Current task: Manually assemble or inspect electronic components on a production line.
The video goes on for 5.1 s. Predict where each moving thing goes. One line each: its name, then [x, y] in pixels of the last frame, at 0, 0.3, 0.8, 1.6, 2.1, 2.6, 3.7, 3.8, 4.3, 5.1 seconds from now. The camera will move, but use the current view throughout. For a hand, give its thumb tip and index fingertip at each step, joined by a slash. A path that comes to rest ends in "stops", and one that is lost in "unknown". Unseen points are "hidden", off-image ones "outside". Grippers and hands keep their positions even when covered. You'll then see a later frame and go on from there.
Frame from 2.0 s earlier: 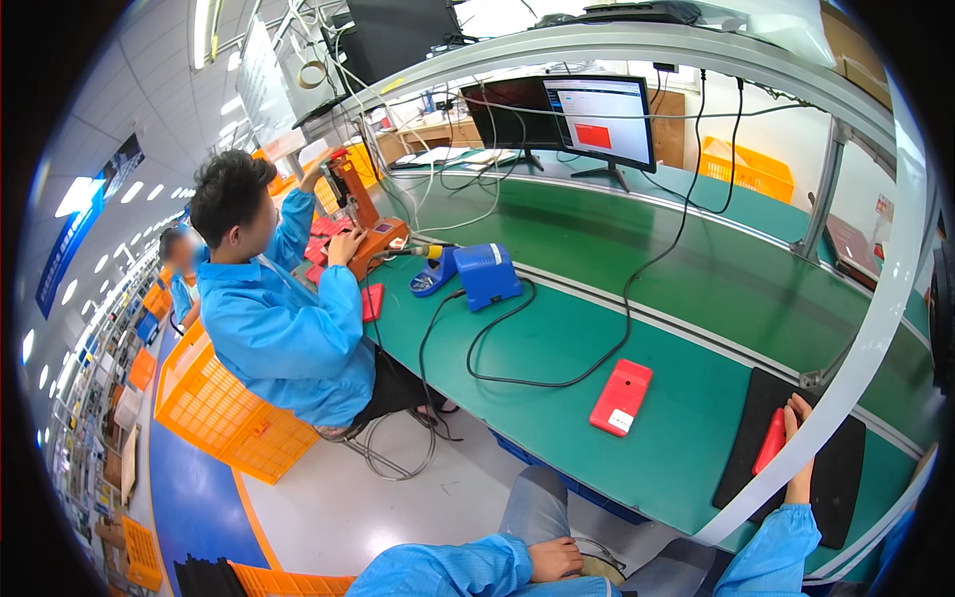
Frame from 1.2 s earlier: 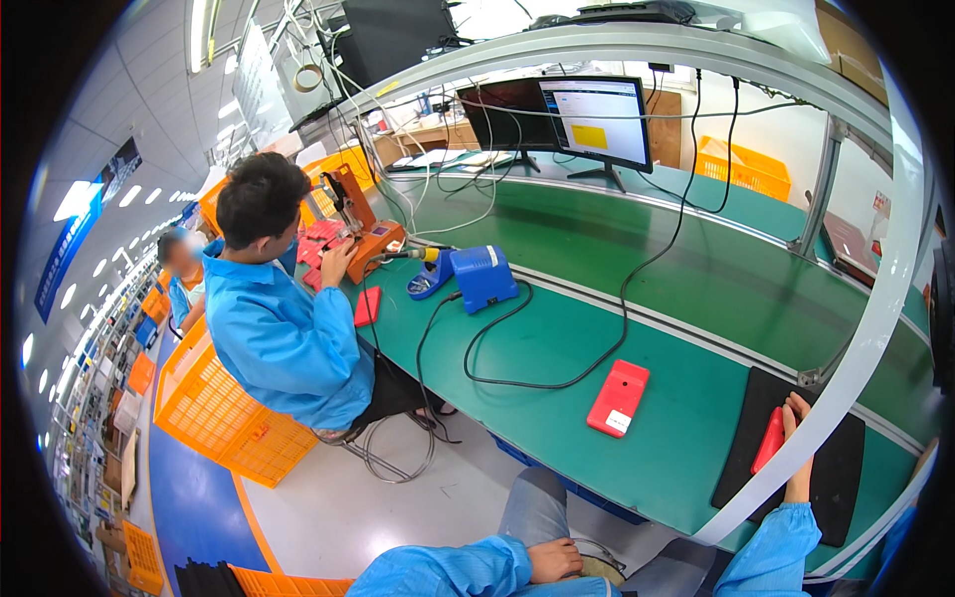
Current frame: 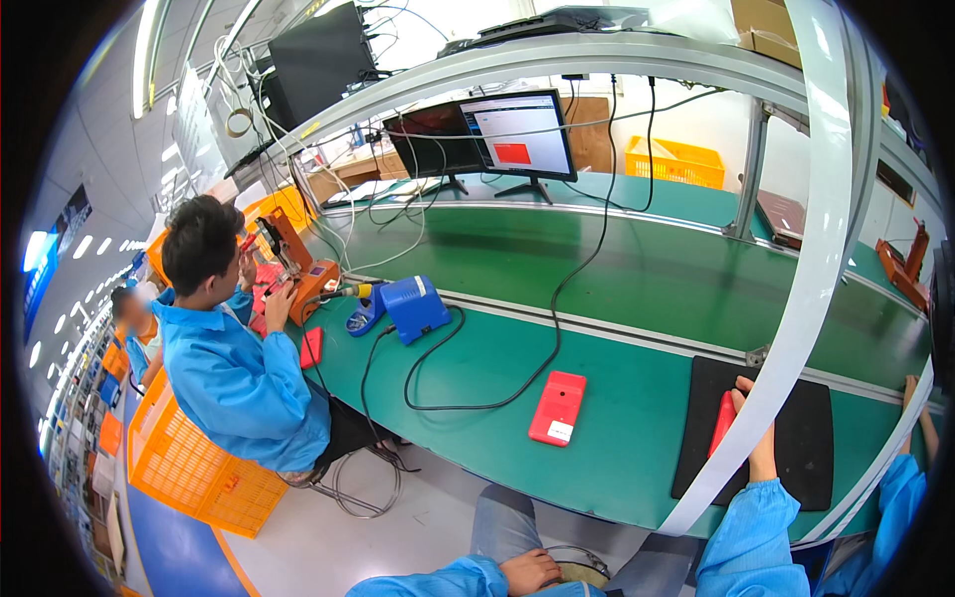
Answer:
red handheld device: [724, 422] [723, 422] [718, 422] [735, 407] [736, 406] [735, 417] stops
left hand: [556, 584]/[561, 573] [556, 585]/[561, 574] [555, 583]/[558, 572] [527, 588]/[540, 571] outside/[532, 596] outside/[536, 595] stops
right hand: [737, 399]/[739, 399] [737, 399]/[738, 398] [733, 397]/[736, 383] [746, 382]/[746, 370] [750, 379]/[749, 369] [751, 387]/[750, 377] [742, 393]/[744, 381] stops

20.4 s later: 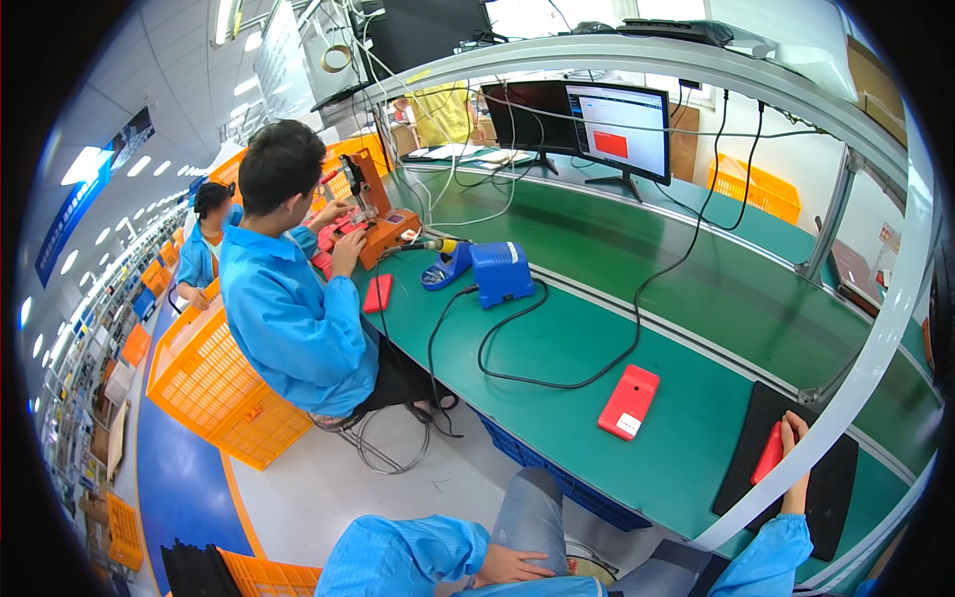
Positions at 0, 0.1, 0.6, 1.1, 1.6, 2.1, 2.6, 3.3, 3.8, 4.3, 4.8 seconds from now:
red handheld device: [768, 452] [768, 452] [769, 453] [769, 452] [770, 453] [767, 453] [767, 452] [772, 452] [787, 466] stops
left hand: [472, 592]/[542, 587] [473, 592]/[542, 588] [474, 592]/[543, 589] [472, 592]/[544, 588] [473, 593]/[545, 589] [471, 594]/[544, 589] [473, 591]/[542, 583] [473, 588]/[543, 584] [478, 577]/[503, 578] [530, 562]/[558, 573] [495, 583]/[531, 591]
right hand: [788, 425]/[790, 416] [788, 425]/[790, 415] [788, 425]/[789, 416] [789, 426]/[790, 416] [789, 426]/[789, 415] [787, 426]/[787, 416] [782, 426]/[786, 416] [795, 422]/[797, 412] [807, 421]/[808, 412] [776, 513]/[791, 499] [785, 510]/[793, 504]

